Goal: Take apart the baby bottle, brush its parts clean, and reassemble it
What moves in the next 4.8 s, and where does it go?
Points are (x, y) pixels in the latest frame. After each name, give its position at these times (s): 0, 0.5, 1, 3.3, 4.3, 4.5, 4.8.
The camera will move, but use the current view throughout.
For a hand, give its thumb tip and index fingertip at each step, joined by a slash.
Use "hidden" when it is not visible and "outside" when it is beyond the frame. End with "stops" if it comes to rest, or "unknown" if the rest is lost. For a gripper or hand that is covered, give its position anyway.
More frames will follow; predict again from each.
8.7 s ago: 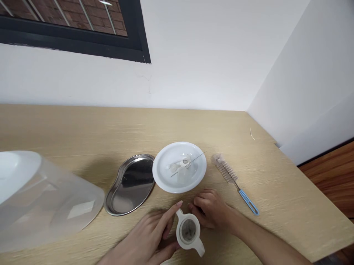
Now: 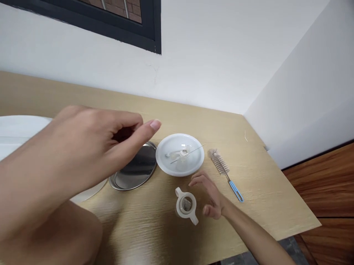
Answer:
baby bottle with white handles: (186, 205) (184, 203) (190, 187) stops
clear plastic pitcher with white lid: (25, 136) (25, 136) (25, 136) outside (246, 180) stops
bottle brush with blue handle: (226, 174) (226, 174) (226, 174) (227, 171) (229, 168) stops
left hand: (158, 130)/(124, 147) (158, 134)/(135, 147) (197, 220)/(202, 183) unknown
right hand: (203, 220)/(192, 189) (190, 223)/(181, 191) (229, 159)/(228, 158) (236, 183)/(236, 182) (238, 181)/(240, 182) stops

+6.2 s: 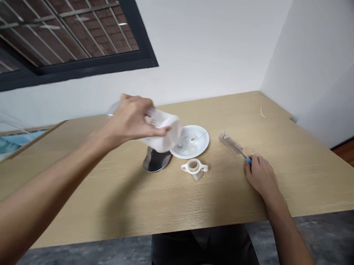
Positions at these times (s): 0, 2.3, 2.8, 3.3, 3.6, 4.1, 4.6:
clear plastic pitcher with white lid: (161, 130) (89, 166) stops
bottle brush with blue handle: (238, 149) (239, 151) (239, 150) (238, 154) (238, 154) (238, 151) (245, 146)
clear bottle cap: (191, 149) (191, 149) (191, 149) (191, 149) (191, 149) (191, 149) (185, 142)
left hand: (170, 129)/(154, 119) (33, 152)/(78, 150) unknown
right hand: (248, 163)/(250, 162) (244, 162)/(250, 157) (248, 160)/(253, 155) (213, 135)/(211, 141) (207, 146)/(214, 155) (242, 163)/(250, 163) (250, 153)/(250, 158)

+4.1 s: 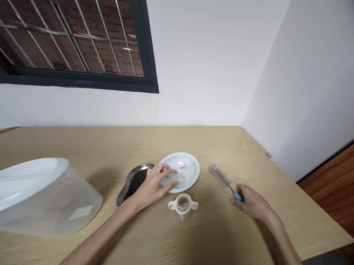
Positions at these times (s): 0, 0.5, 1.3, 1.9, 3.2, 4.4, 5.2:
bottle brush with blue handle: (228, 185) (235, 179) (164, 176) (159, 174) (165, 174) (160, 183) (222, 148)
clear bottle cap: (180, 180) (177, 173) (132, 179) (127, 176) (125, 182) (126, 186) (138, 186)
left hand: (174, 182)/(176, 175) (178, 171)/(177, 165) (135, 177)/(141, 169) (123, 177)/(134, 169) (127, 187)/(128, 177) (130, 186)/(139, 170) (141, 186)/(139, 177)
right hand: (233, 198)/(240, 198) (240, 188)/(240, 192) (182, 183)/(183, 184) (178, 184)/(181, 189) (184, 188)/(178, 181) (185, 192)/(181, 184) (226, 158)/(224, 160)

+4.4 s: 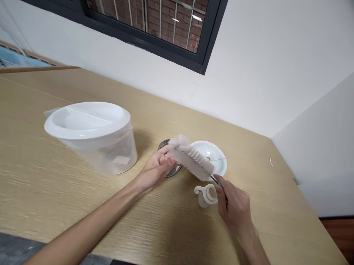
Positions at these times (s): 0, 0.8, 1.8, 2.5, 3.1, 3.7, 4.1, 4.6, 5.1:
bottle brush with blue handle: (200, 166) (259, 155) (252, 152) (249, 152) (216, 163) (209, 165) (210, 166) (215, 163) (206, 166)
clear bottle cap: (173, 155) (169, 157) (180, 165) (180, 165) hidden hidden hidden hidden hidden
clear silicone bottle nipple: hidden (199, 159) (199, 156) (210, 149) (188, 154) (184, 154) (181, 156) stops
left hand: (178, 158)/(181, 144) (171, 159)/(169, 149) (198, 162)/(199, 157) (211, 153)/(207, 146) (189, 159)/(183, 150) (183, 158)/(179, 153) (181, 158)/(178, 153) (182, 157)/(178, 154) (182, 160)/(180, 157)
right hand: (222, 184)/(218, 174) (261, 167)/(253, 167) (255, 166)/(248, 167) (254, 167)/(247, 168) (226, 179)/(223, 171) (223, 181)/(220, 174) (224, 182)/(224, 176) (226, 179)/(224, 174) (219, 182)/(215, 177)

